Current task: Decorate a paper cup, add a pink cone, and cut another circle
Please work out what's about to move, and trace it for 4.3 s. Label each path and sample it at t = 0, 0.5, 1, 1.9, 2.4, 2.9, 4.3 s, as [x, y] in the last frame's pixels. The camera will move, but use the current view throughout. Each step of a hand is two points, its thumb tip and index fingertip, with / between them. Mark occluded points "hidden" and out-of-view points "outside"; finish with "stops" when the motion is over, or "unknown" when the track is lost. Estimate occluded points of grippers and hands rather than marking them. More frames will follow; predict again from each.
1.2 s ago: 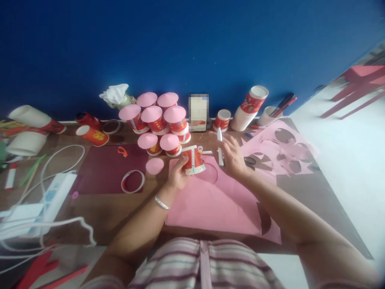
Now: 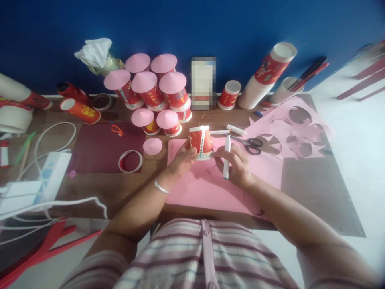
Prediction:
white craft knife with teal end: [227, 157] [227, 160] [228, 161] [227, 158] [236, 156] [236, 167] [217, 158]
left hand: [197, 147]/[204, 139] [213, 162]/[209, 143] [209, 155]/[210, 146] [213, 165]/[209, 145] [215, 158]/[206, 143] [215, 160]/[204, 141] [202, 150]/[206, 142]
right hand: [218, 155]/[214, 155] [220, 157]/[212, 156] [220, 159]/[213, 160] [220, 154]/[218, 157] [226, 152]/[222, 140] [224, 158]/[222, 157] [214, 157]/[210, 163]

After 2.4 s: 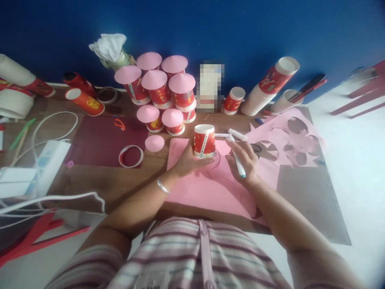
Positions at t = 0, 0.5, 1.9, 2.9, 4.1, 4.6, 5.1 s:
red patterned paper cup: [205, 141] [206, 143] [202, 143] [203, 147] [193, 141] [197, 143] [203, 147]
white craft knife with teal end: [237, 158] [238, 168] [219, 159] [238, 162] [249, 148] [247, 149] [235, 164]
left hand: [216, 158]/[208, 144] [217, 161]/[206, 142] [206, 150]/[209, 143] [207, 152]/[207, 140] [183, 134]/[204, 135] [195, 141]/[201, 137] [211, 153]/[205, 142]
right hand: [228, 154]/[225, 142] [227, 158]/[226, 157] [216, 158]/[212, 163] [225, 155]/[226, 154] [235, 143]/[236, 144] [232, 145]/[233, 145] [220, 158]/[221, 157]

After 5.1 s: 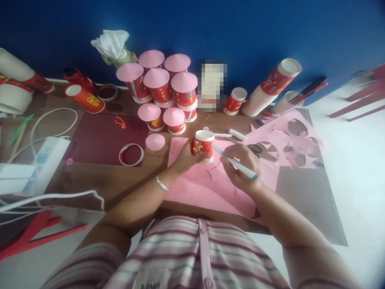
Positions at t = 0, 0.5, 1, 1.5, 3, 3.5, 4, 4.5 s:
white craft knife with teal end: [236, 165] [230, 170] [234, 165] [236, 165] [212, 173] [217, 170] [223, 169] [232, 167]
left hand: [212, 153]/[206, 141] [209, 152]/[205, 141] [203, 148]/[208, 141] [210, 153]/[209, 143] [217, 160]/[207, 146] [216, 157]/[206, 144] [212, 155]/[207, 144] [209, 154]/[209, 143]
right hand: [222, 158]/[223, 157] [218, 162]/[217, 162] [222, 161]/[221, 157] [222, 160]/[222, 156] [210, 166]/[202, 163] [213, 164]/[207, 161] [219, 162]/[210, 159] [220, 158]/[217, 157]

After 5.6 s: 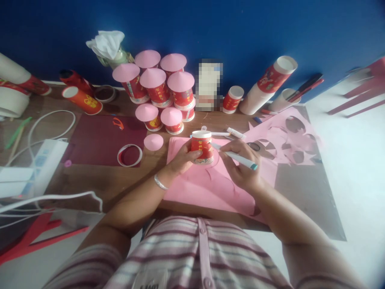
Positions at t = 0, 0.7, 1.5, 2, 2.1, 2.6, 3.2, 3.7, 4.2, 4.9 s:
white craft knife with teal end: [237, 158] [240, 161] [222, 170] [214, 173] [214, 171] [215, 172] [214, 173] [221, 172] [227, 167] [228, 166]
left hand: [204, 151]/[206, 144] [204, 150]/[207, 142] [209, 155]/[206, 141] [217, 162]/[208, 144] [217, 161]/[208, 144] [216, 160]/[207, 143] [215, 157]/[206, 142] [208, 154]/[204, 141] [206, 152]/[206, 143] [205, 151]/[205, 143]
right hand: [224, 152]/[221, 153] [224, 154]/[223, 157] [211, 163]/[207, 161] [210, 165]/[205, 165] [212, 165]/[205, 164] [210, 165]/[205, 164] [207, 166]/[204, 165] [213, 163]/[209, 160] [217, 159]/[214, 158] [219, 159]/[215, 156]

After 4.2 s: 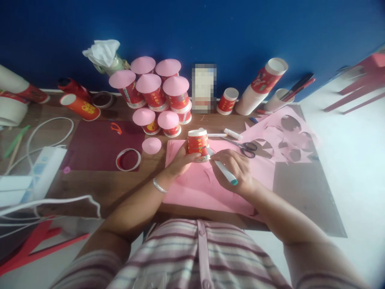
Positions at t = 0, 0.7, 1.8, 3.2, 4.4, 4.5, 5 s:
white craft knife with teal end: [223, 168] [224, 167] [231, 164] [224, 173] [219, 168] [222, 168] [233, 161]
right hand: [214, 161]/[211, 160] [216, 160]/[211, 158] [217, 157]/[215, 157] [214, 164]/[210, 163] [210, 163]/[203, 157] [212, 163]/[205, 157] [220, 154]/[223, 153]

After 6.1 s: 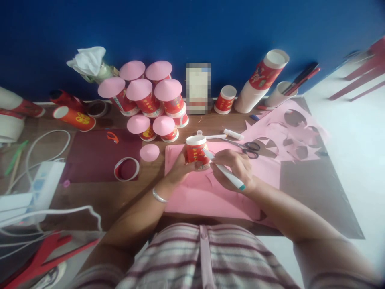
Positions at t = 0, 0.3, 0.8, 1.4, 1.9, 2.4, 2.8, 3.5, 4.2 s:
white craft knife with teal end: [227, 173] [226, 172] [226, 172] [222, 173] [223, 174] [222, 176] [221, 175] [223, 176] [218, 177]
right hand: [213, 161]/[212, 164] [213, 161]/[211, 164] [214, 162]/[212, 165] [211, 165]/[208, 166] [214, 165]/[210, 167] [211, 167]/[206, 168] [211, 166]/[207, 168] [213, 166]/[208, 168] [210, 169]/[206, 170]

